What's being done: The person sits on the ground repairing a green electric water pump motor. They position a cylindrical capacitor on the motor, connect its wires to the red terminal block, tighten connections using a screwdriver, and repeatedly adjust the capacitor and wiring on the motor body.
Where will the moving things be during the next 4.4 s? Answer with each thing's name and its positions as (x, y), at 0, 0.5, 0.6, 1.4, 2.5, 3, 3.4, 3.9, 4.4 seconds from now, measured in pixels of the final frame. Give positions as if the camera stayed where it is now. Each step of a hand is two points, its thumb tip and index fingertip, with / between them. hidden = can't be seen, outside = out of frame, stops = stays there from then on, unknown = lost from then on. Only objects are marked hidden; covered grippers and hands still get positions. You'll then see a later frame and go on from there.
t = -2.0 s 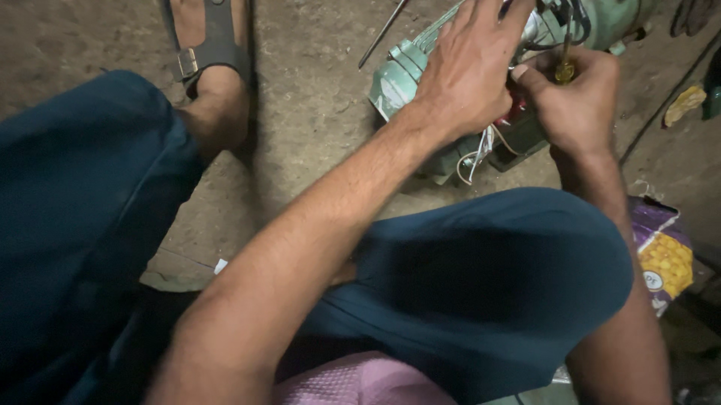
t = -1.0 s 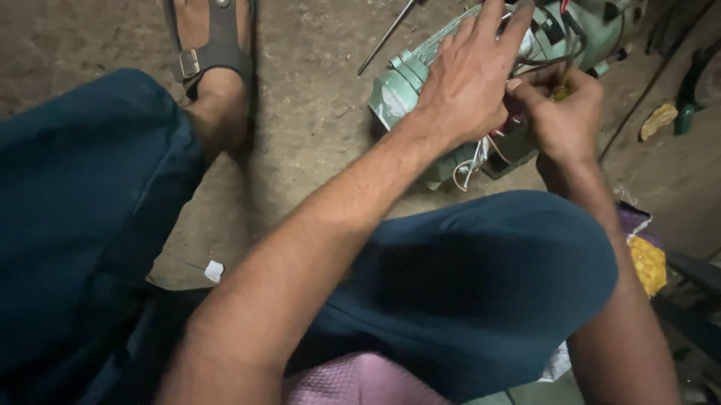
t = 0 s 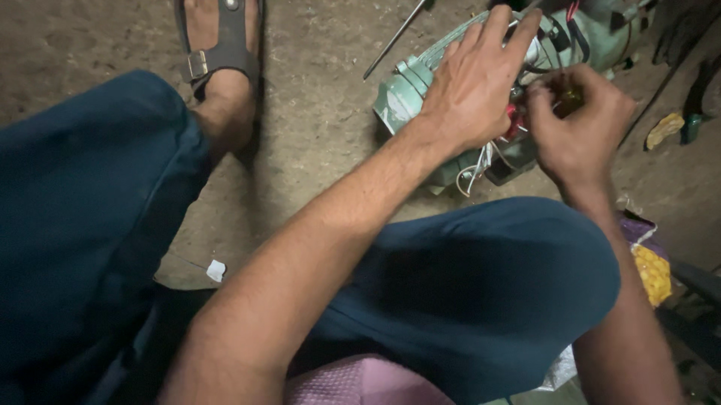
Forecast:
yellow-handled screwdriver: (563, 97) (541, 101) (569, 98) (549, 115) (548, 104) (557, 106) (551, 110) (547, 109) (545, 98)
right hand: (538, 88)/(539, 85) (523, 95)/(534, 92) (543, 103)/(561, 85) (549, 131)/(541, 97) (551, 112)/(580, 97) (549, 119)/(576, 81) (531, 120)/(556, 90) (552, 122)/(565, 85) (560, 111)/(567, 85)

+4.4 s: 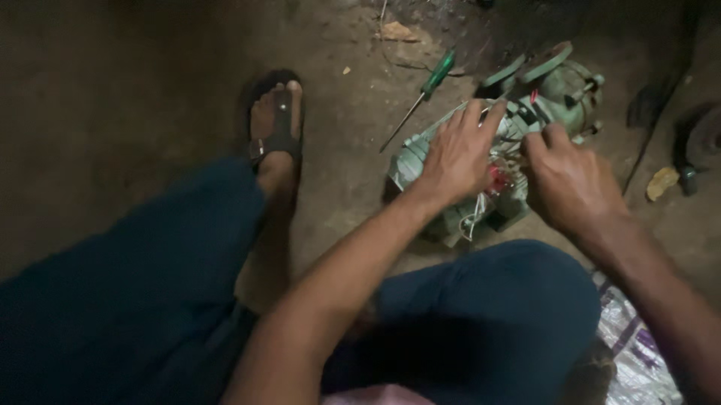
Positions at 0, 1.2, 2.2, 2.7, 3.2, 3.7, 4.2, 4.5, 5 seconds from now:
left hand: (485, 157)/(501, 97) (481, 168)/(498, 104) (493, 162)/(500, 103) (487, 165)/(501, 103) (489, 165)/(500, 104) (491, 167)/(500, 107) (497, 163)/(501, 104) (482, 167)/(496, 121) (494, 164)/(503, 104)
right hand: (532, 169)/(534, 151) (536, 173)/(536, 146) (522, 176)/(532, 155) (534, 174)/(532, 149) (528, 177)/(528, 159) (523, 185)/(528, 162) (510, 173)/(533, 154) (538, 180)/(536, 157) (526, 171)/(550, 153)

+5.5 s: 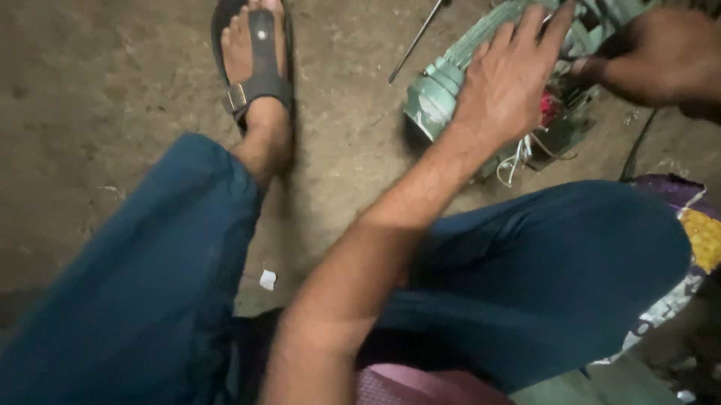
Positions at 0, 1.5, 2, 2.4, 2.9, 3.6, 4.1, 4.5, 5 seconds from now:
yellow-handled screwdriver: (581, 65) (567, 84) (567, 81) (578, 87) (581, 91) (585, 96) (586, 102) (588, 84) (578, 81)
silver cylindrical capacitor: hidden (564, 43) (574, 41) (566, 44) (555, 49) (547, 47) (560, 50) (556, 37) (553, 43)
left hand: (533, 95)/(562, 8) (533, 69)/(565, 13) (537, 70)/(566, 9) (547, 78)/(583, 8) (558, 98)/(572, 78) (561, 56)/outside (569, 62)/(545, 34) (573, 46)/(546, 20) (576, 61)/(545, 32)
right hand: (578, 74)/(614, 72) (593, 103)/(590, 82) (600, 106)/(612, 88) (587, 108)/(603, 78) (569, 94)/(597, 66) (610, 116)/(622, 92) (591, 130)/(610, 121) (591, 95)/(621, 73) (600, 106)/(613, 86)

